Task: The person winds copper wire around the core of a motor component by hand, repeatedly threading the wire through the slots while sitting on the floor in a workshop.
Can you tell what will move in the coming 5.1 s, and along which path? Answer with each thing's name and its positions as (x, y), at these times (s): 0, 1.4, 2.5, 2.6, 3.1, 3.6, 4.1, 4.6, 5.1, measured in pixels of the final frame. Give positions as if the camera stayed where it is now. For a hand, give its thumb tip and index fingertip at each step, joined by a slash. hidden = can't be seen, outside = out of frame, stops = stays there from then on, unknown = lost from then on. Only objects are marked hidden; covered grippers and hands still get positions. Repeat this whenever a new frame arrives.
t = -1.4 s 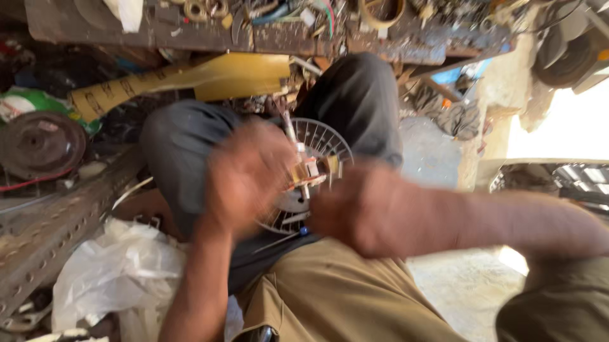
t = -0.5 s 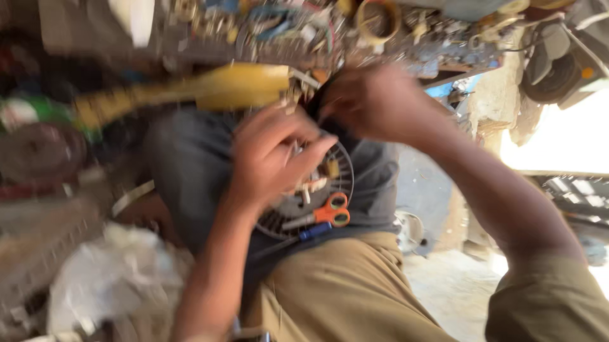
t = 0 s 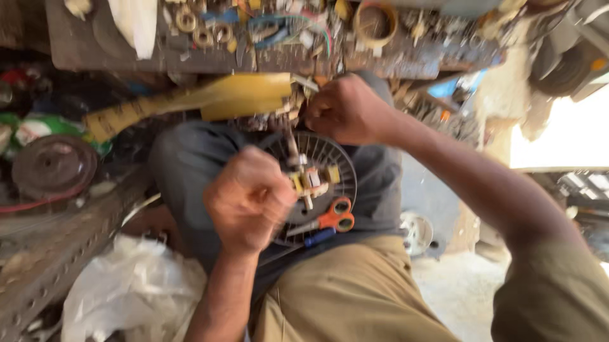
motor stator with shaft: (309, 180) (300, 181) (300, 187) (302, 182) (299, 183) (295, 195) (306, 182) stops
left hand: (295, 186)/(285, 179) (303, 158)/(299, 154) (317, 167)/(312, 157) (295, 154)/(294, 152) (315, 151)/(308, 143) (321, 162)/(302, 154) (307, 209)/(314, 192) (315, 144)/(317, 134) (308, 202)/(301, 198)
right hand: (307, 123)/(303, 120) (343, 209)/(348, 208) (342, 176)/(347, 168) (340, 224)/(342, 220) (352, 196)/(343, 189) (342, 157)/(341, 152) (368, 242)/(369, 227) (348, 129)/(354, 117) (312, 107)/(313, 101)

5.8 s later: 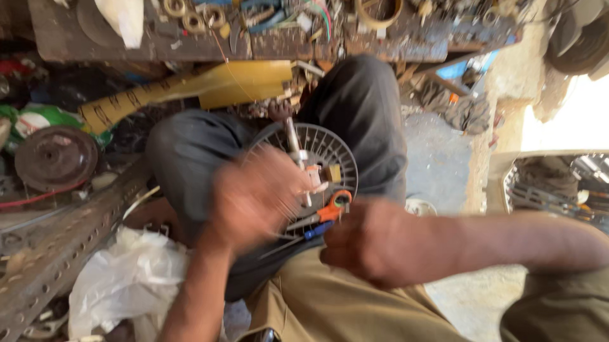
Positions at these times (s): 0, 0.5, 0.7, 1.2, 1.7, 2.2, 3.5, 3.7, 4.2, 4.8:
motor stator with shaft: (315, 177) (295, 181) (298, 185) (311, 179) (301, 185) (295, 190) (311, 173) (303, 181) (312, 183) (321, 183)
thin copper wire: (228, 71) (290, 98) (312, 107) hidden hidden hidden hidden hidden hidden hidden
left hand: (300, 196)/(298, 191) (309, 149)/(300, 142) (305, 218)/(308, 206) (312, 195)/(310, 187) (319, 153)/(310, 145) (314, 169)/(307, 156) (311, 168)/(307, 162) (311, 210)/(313, 203) (321, 215)/(320, 208) (322, 199)/(312, 185)
right hand: (354, 259)/(346, 250) (343, 201)/(340, 199) (331, 183)/(324, 173) (354, 239)/(345, 226) (339, 221)/(344, 217) (345, 153)/(346, 154) (351, 246)/(353, 237) (339, 215)/(333, 202) (327, 132)/(325, 136) (348, 192)/(353, 157)

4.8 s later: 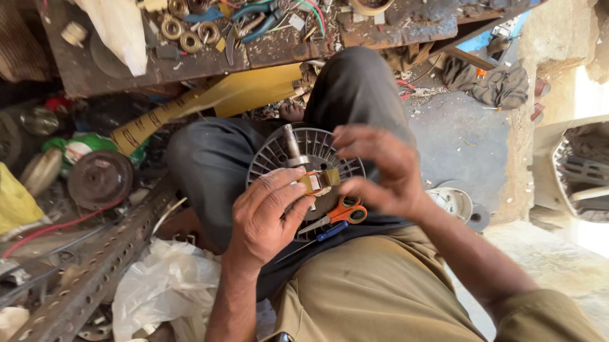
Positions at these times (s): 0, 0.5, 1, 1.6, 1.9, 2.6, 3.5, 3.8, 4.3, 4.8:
motor stator with shaft: (312, 181) (311, 171) (308, 175) (307, 183) (308, 182) (309, 171) (292, 180) (296, 174) (299, 176) (307, 178)
thin copper wire: hidden hidden hidden hidden hidden hidden hidden hidden (337, 105) (323, 115)
left hand: (315, 196)/(302, 183) (311, 187)/(300, 175) (308, 188)/(304, 176) (255, 194)/(243, 161) (252, 151)/(253, 138) (300, 205)/(292, 194) (304, 144)/(296, 135) (278, 186)/(268, 181) (277, 178)/(266, 167) (321, 207)/(314, 204)
right hand: (339, 190)/(343, 155) (323, 181)/(319, 157) (319, 184)/(320, 169) (335, 155)/(314, 131) (316, 165)/(307, 167) (303, 124)/(296, 120) (353, 203)/(350, 205) (294, 131)/(290, 125) (357, 187)/(370, 189) (343, 207)/(338, 196)

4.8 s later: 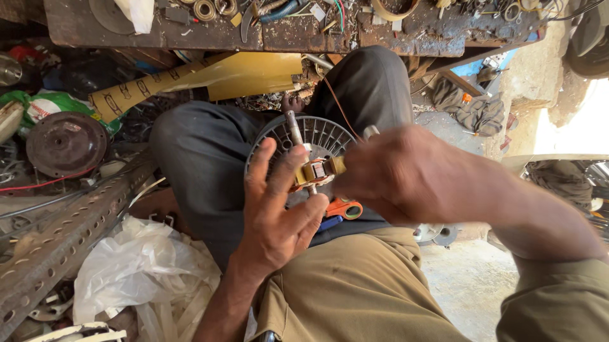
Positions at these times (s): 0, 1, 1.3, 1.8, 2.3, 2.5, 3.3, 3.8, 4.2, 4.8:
motor stator with shaft: (314, 172) (306, 174) (301, 170) (312, 172) (304, 173) (303, 176) (302, 170) (311, 176) (301, 174) (307, 172)
thin copper wire: (340, 107) (335, 101) (334, 99) (340, 97) (345, 94) (347, 93) hidden hidden (329, 94) (324, 96)
left hand: (326, 203)/(321, 200) (322, 146)/(307, 140) (332, 214)/(330, 202) (301, 161)/(298, 158) (319, 140)/(309, 131) (313, 197)/(309, 188) (322, 137)/(309, 131) (298, 162)/(281, 170) (312, 197)/(310, 189) (319, 199)/(319, 196)
right hand: (354, 204)/(350, 192) (351, 102)/(349, 97) (342, 174)/(342, 171) (348, 224)/(341, 221) (349, 198)/(348, 196) (340, 172)/(326, 170) (345, 108)/(342, 99) (314, 114)/(316, 110) (338, 168)/(328, 156) (324, 151)/(316, 139)

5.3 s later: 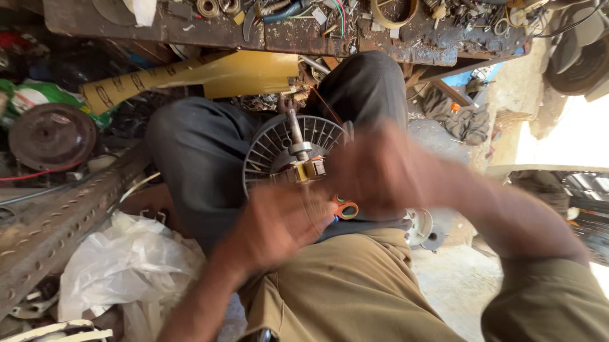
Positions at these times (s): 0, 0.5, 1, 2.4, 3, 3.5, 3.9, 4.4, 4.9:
motor stator with shaft: (302, 170) (316, 175) (309, 168) (308, 177) stops
blue-handled screwdriver: (336, 219) (336, 219) (336, 219) (322, 245) (314, 268) (317, 263) (312, 266) (325, 274) (344, 225)
left hand: (330, 221)/(329, 210) (306, 175)/(305, 164) (310, 150)/(306, 145) (309, 240)/(308, 235) (337, 252)/(325, 251) (338, 247)/(325, 253) (330, 235)/(309, 206) (330, 223)/(313, 202) (358, 243)/(334, 215)
right hand: (350, 200)/(330, 193) (349, 208)/(338, 203) (358, 189)/(344, 191) (322, 201)/(302, 163) (321, 198)/(305, 165) (322, 198)/(305, 164) (322, 196)/(305, 161) (319, 195)/(301, 158) (333, 169)/(320, 160)

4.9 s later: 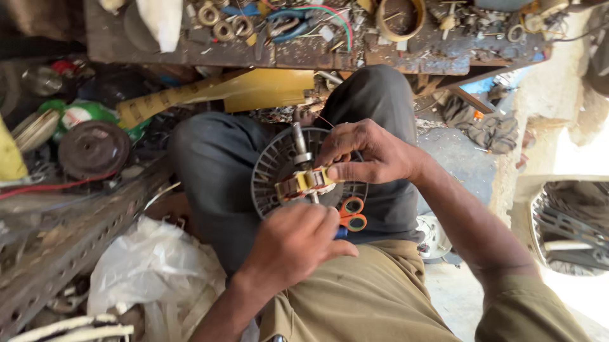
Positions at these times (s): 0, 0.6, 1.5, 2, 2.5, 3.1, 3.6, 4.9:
motor stator with shaft: (306, 181) (307, 183) (315, 178) (303, 174) (302, 184) (300, 185) (307, 177) (293, 178)
blue-handled screwdriver: (338, 232) (277, 235) stops
left hand: (354, 250)/(332, 222) (327, 154)/(316, 149) (306, 166)/(303, 160) (312, 155)/(308, 147) (327, 148)/(312, 137) (317, 150)/(307, 144) (308, 149)/(288, 152) (313, 149)/(302, 141)
right hand: (330, 177)/(319, 168) (345, 129)/(349, 121) (353, 228)/(350, 222) (349, 187)/(355, 183) (364, 148)/(356, 136) (360, 145)/(361, 138) (336, 107)/(334, 101) (348, 191)/(339, 183)

